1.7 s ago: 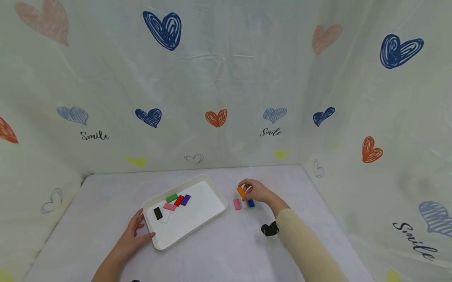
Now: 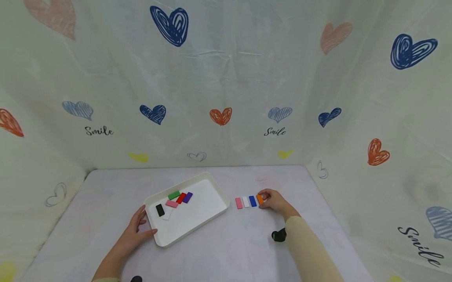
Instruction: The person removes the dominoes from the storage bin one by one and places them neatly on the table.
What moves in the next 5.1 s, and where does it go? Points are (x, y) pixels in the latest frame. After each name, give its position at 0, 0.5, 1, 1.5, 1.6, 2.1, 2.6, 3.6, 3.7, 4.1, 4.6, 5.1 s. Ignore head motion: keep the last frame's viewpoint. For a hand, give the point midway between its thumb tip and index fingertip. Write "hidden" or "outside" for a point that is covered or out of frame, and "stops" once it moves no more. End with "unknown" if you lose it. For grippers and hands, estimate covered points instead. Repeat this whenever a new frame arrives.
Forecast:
right hand: (257, 203) (256, 202) (257, 202) (257, 202) (257, 202) (257, 198) (234, 192) (194, 199) (192, 199) (186, 199) stops

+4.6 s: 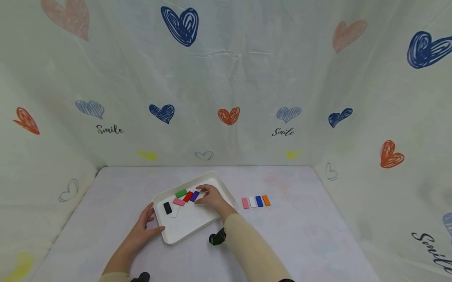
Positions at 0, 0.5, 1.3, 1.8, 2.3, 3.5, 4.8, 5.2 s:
purple domino: (194, 196) (195, 196) (195, 196) (196, 197) (198, 201) (233, 193) (267, 192) (272, 196)
right hand: (192, 197) (191, 198) (190, 199) (192, 200) (193, 204) (230, 194) (264, 194) (269, 197)

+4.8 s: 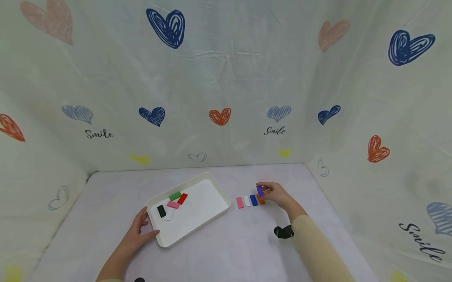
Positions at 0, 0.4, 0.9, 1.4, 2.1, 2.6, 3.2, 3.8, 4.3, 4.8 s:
purple domino: (260, 191) (266, 195) stops
right hand: (258, 193) (263, 196) (265, 200) (265, 201) (265, 201) (265, 196) (238, 194) (206, 199) (190, 202) (181, 201)

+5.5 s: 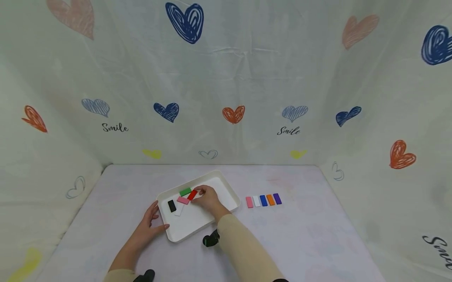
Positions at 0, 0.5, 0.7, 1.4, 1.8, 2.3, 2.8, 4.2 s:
red domino: (192, 195) (192, 195) (193, 195) (194, 195) (203, 192) (221, 197) (236, 212) (253, 216)
right hand: (189, 197) (189, 197) (189, 197) (190, 197) (199, 194) (216, 199) (232, 215) (250, 219)

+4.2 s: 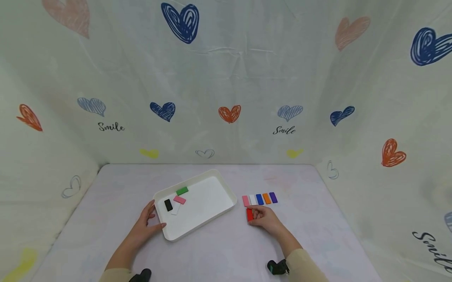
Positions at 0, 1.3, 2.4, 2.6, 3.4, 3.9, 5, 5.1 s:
right hand: (246, 217) (246, 217) (246, 217) (243, 215) (199, 211) (181, 209) (175, 203) (175, 203)

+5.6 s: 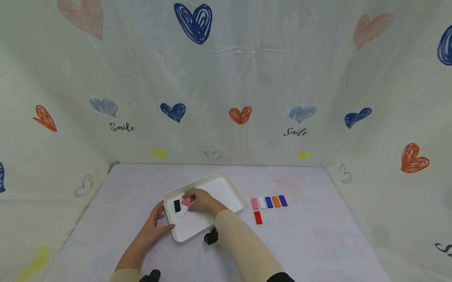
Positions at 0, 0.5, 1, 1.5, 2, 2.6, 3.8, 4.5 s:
pink domino: (186, 202) (189, 205) (193, 203) (206, 197) (225, 200) (254, 208) (267, 217) (266, 217)
right hand: (182, 206) (184, 209) (189, 206) (203, 200) (221, 203) (251, 210) (263, 221) (263, 220)

